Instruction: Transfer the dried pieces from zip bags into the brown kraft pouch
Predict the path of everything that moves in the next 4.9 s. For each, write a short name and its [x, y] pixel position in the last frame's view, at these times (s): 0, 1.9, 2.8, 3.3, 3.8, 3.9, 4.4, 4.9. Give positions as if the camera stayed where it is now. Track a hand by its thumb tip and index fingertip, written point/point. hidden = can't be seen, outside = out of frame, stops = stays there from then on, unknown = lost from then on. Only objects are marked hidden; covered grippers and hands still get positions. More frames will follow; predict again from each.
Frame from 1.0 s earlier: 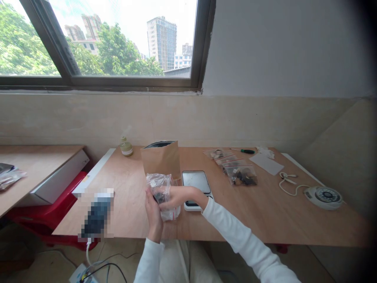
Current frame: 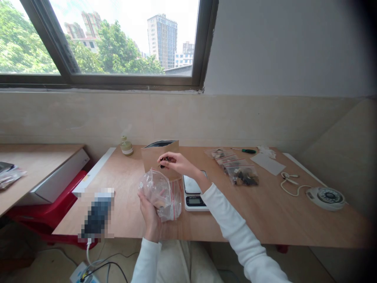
clear zip bag with red seal: [156, 191] [154, 192] [162, 190] [168, 189] [171, 195] [173, 195] [170, 198] [168, 199]
right hand: [160, 163]/[158, 162] [162, 200]/[161, 195] [165, 153]/[163, 146] [176, 164]/[169, 168] [177, 198]/[177, 192] [189, 189]/[187, 184] [235, 178]/[238, 174] [252, 178]/[253, 174]

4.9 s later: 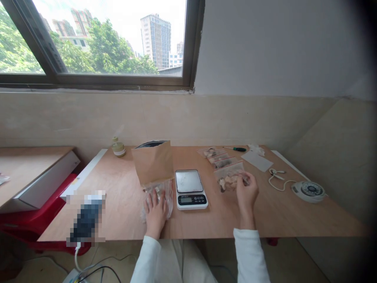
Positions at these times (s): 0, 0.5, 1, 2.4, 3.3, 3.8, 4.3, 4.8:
clear zip bag with red seal: [158, 200] [162, 209] stops
clear zip bag with red seal: [230, 177] [194, 196] [170, 192] [168, 192] [159, 195] [156, 195] [152, 191] [145, 189]
handful of dried pieces: hidden hidden hidden [170, 192] [162, 190] [158, 186] [160, 147] [150, 141]
left hand: [164, 203]/[164, 192] [184, 200]/[183, 197] [180, 194]/[176, 200] [157, 193]/[168, 186] [150, 191]/[158, 186] [150, 191]/[157, 186] [146, 191]/[154, 185] [138, 191]/[146, 184]
right hand: [240, 176]/[241, 172] [203, 182]/[205, 176] [183, 189]/[181, 187] [186, 181]/[186, 181] [161, 199]/[156, 192] [161, 185]/[154, 181] [163, 150]/[161, 143] [149, 144]/[144, 140]

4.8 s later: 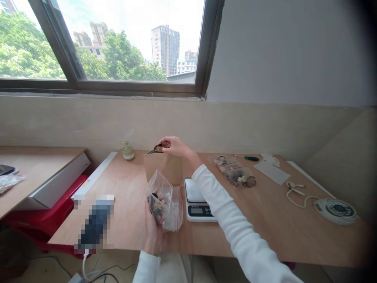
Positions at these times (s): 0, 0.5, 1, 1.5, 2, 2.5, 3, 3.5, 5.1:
clear zip bag with red seal: [160, 197] [161, 197] [164, 198] [169, 199] [164, 198] [162, 198] [162, 198] [163, 199] [159, 198]
handful of dried pieces: hidden hidden hidden [167, 197] [169, 191] [169, 142] [172, 149] hidden hidden
left hand: [150, 197]/[157, 191] [150, 199]/[157, 191] [155, 199]/[161, 193] [160, 199]/[167, 194] [156, 200]/[162, 194] [151, 199]/[160, 192] [151, 199]/[159, 191] [150, 200]/[157, 192] [148, 201]/[153, 191]
right hand: [162, 149]/[157, 145] [163, 152]/[157, 154] [168, 214]/[156, 199] [167, 204]/[163, 199] [167, 200]/[161, 193] [167, 145]/[165, 139] [171, 150]/[165, 151] [168, 152]/[165, 153] [170, 147]/[164, 146]

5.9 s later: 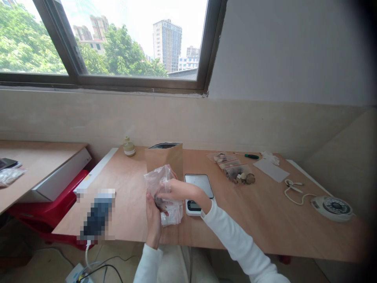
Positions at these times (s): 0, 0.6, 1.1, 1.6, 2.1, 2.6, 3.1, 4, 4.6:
clear zip bag with red seal: [161, 189] [169, 194] [162, 193] [157, 194] [153, 194] [159, 191] [161, 191] [168, 199] [166, 201]
clear zip bag with red seal: [241, 175] [241, 175] [241, 175] [241, 175] [241, 175] [241, 175] [241, 175] [243, 173] [236, 192]
handful of dried pieces: [158, 200] [161, 200] [160, 204] [169, 147] [163, 145] hidden hidden hidden hidden
left hand: [150, 195]/[154, 187] [155, 196]/[154, 184] [148, 194]/[146, 184] unknown
right hand: [161, 197]/[161, 200] [156, 209]/[158, 213] [163, 205]/[161, 202] [172, 149]/[167, 145] [162, 146]/[156, 146] [162, 168]/[163, 167] [165, 185]/[168, 179] [236, 180]/[237, 179] [251, 187]/[251, 185]

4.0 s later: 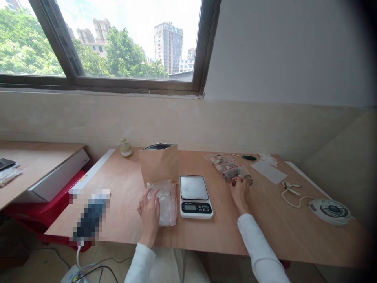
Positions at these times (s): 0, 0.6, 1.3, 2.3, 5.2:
clear zip bag with red seal: [161, 201] [159, 203] [154, 208] stops
clear zip bag with red seal: [237, 175] [226, 194] [177, 204] [178, 201] [151, 194]
left hand: [157, 200]/[157, 190] [167, 203]/[169, 196] [179, 197]/[179, 202] [179, 199]/[178, 207] [143, 194]/[150, 189]
right hand: [231, 182]/[232, 181] [242, 189]/[243, 187] [183, 197]/[182, 197] [181, 202]/[179, 204] [153, 142]/[148, 137]

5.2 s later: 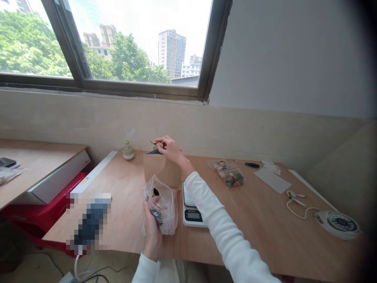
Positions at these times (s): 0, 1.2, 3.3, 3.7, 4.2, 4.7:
handful of dried pieces: [158, 145] [159, 153] [158, 150] stops
left hand: [148, 200]/[154, 194] [147, 201]/[155, 196] [154, 199]/[162, 196] [158, 200]/[162, 192] [157, 200]/[157, 191] [160, 201]/[158, 194]
right hand: [159, 146]/[154, 141] [166, 155]/[161, 155] unknown

